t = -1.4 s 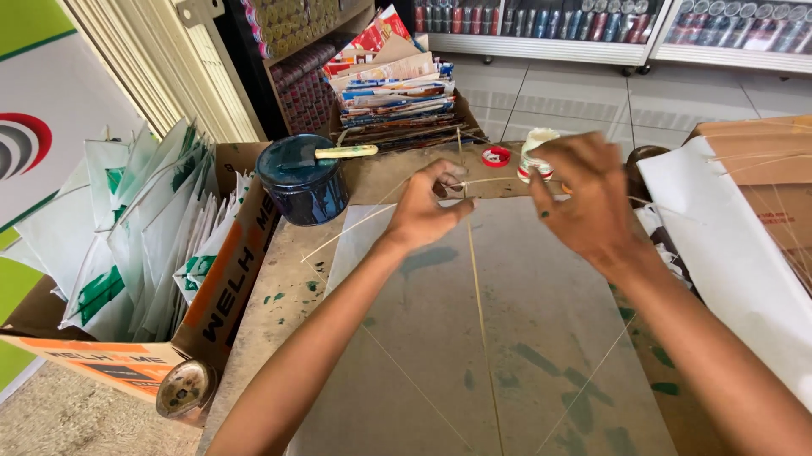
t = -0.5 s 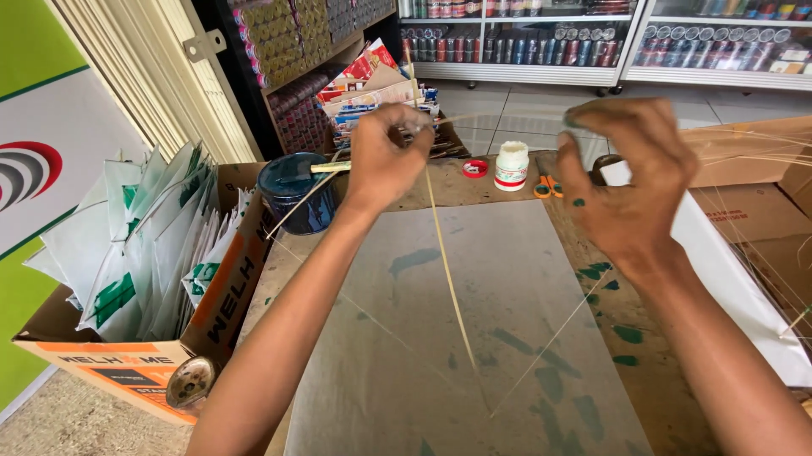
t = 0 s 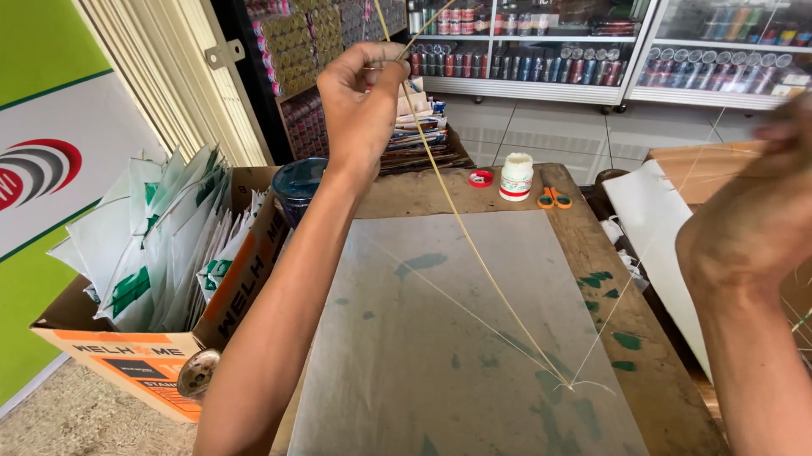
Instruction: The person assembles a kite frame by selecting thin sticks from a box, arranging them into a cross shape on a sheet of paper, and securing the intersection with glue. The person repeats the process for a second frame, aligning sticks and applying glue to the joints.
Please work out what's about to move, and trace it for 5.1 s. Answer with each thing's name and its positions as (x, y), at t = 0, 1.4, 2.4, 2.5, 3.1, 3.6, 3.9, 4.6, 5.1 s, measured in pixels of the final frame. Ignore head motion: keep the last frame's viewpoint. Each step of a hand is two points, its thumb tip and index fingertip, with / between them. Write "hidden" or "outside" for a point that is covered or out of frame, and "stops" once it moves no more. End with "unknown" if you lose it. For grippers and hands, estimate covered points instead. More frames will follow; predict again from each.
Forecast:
bamboo and string kite frame: (440, 177) (425, 274) stops
left hand: (400, 63)/(410, 52) (425, 216)/(422, 216) (426, 220)/(429, 213) (425, 220)/(428, 214) (428, 222)/(431, 216) (425, 222)/(429, 216) stops
right hand: (744, 124)/(754, 141) (452, 217)/(442, 207) (466, 225)/(453, 220) stops

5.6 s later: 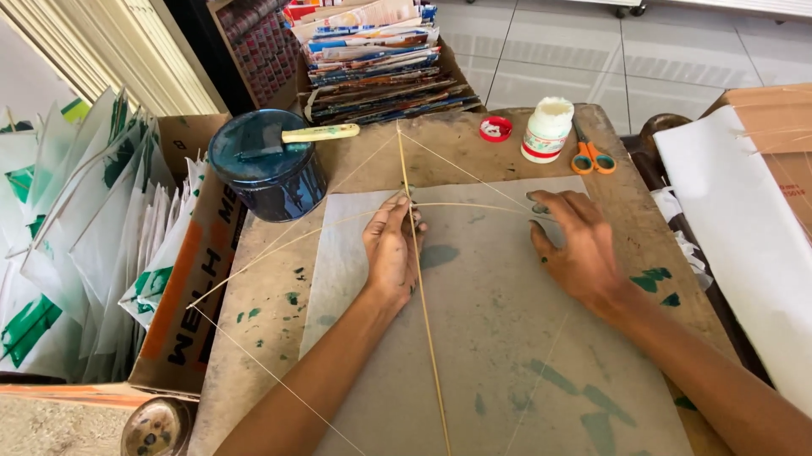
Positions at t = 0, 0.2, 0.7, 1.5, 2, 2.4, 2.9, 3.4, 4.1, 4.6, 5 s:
bamboo and string kite frame: (420, 279) (416, 277) (409, 278) (408, 276) (410, 277) (411, 280) (411, 280) (412, 279) (415, 279) (423, 276) (439, 270)
left hand: (407, 200)/(411, 192) (409, 201)/(408, 190) (402, 201)/(401, 190) (401, 203)/(402, 190) (404, 206)/(402, 191) (403, 204)/(403, 193) (401, 203)/(401, 191) (404, 203)/(402, 191) (405, 202)/(405, 192) (418, 203)/(413, 196) (428, 205)/(426, 207)
right hand: (536, 222)/(530, 197) (544, 225)/(539, 199) (548, 226)/(548, 196) (548, 228)/(552, 194) (549, 230)/(544, 195) (550, 229)/(543, 198) (554, 232)/(545, 200) (546, 230)/(542, 201) (551, 229)/(545, 200) (561, 202)/(570, 177) (538, 146)/(583, 86)

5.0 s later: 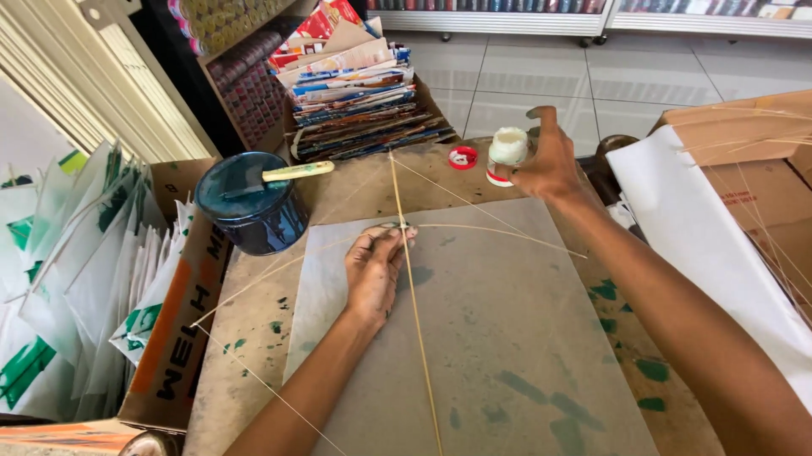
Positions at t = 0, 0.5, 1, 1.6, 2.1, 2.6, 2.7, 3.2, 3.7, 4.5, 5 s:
white glue jar with red label: (506, 157) (509, 148) (462, 246) (492, 250) (492, 251) (487, 247) (487, 249) (486, 248) (490, 252) stops
right hand: (496, 172)/(529, 118) (493, 170)/(538, 111) (453, 272)/(481, 198) (478, 276)/(491, 208) (481, 272)/(487, 246) (473, 278)/(482, 254) (473, 275)/(483, 254) (472, 276)/(484, 258) (474, 273)/(490, 245) (417, 184)/(397, 154) (421, 177)/(399, 150)

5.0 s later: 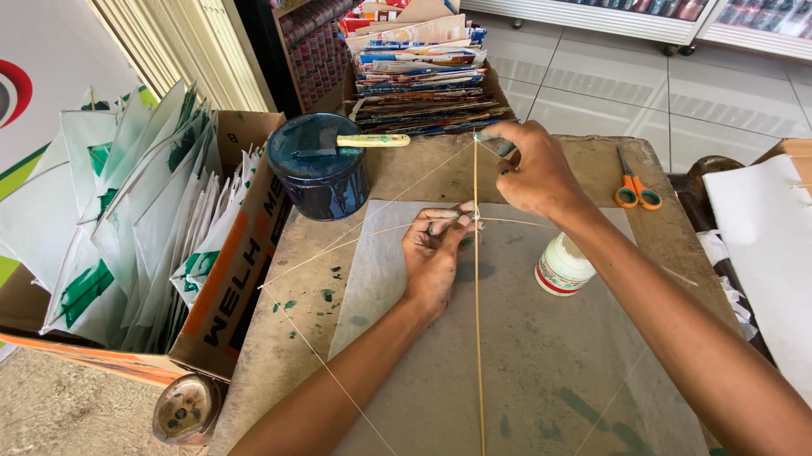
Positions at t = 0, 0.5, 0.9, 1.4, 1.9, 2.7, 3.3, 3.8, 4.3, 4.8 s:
right hand: (506, 168)/(486, 135) (509, 169)/(490, 145) (511, 179)/(491, 159) (508, 182)/(481, 160) (510, 173)/(480, 138) (508, 185)/(478, 157) (507, 189)/(476, 154) (511, 194)/(482, 174) (515, 192)/(483, 164) (517, 205)/(483, 173)

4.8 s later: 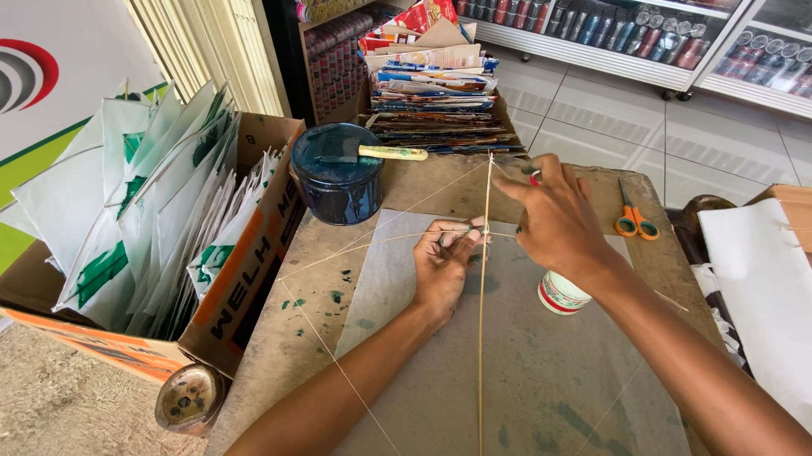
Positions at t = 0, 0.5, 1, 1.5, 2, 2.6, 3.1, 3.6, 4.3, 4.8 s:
right hand: (529, 223)/(499, 191) (524, 222)/(496, 182) (529, 227)/(495, 207) (528, 215)/(495, 196) (526, 242)/(497, 220) (603, 265)/(590, 241) (558, 302)/(573, 285) (557, 298)/(569, 288) (557, 303)/(571, 284) (522, 259)/(509, 228)

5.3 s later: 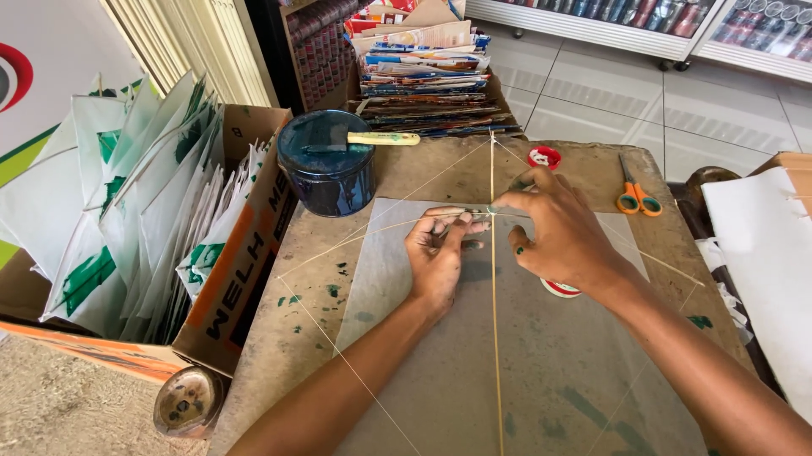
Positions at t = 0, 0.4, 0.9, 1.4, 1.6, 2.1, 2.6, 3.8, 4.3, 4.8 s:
right hand: (517, 238)/(495, 210) (525, 232)/(500, 201) (531, 237)/(503, 210) (529, 238)/(501, 212) (530, 248)/(503, 227) (530, 260)/(500, 240) (530, 270)/(503, 256) (531, 222)/(496, 177) (544, 240)/(518, 219) (572, 286)/(587, 250)

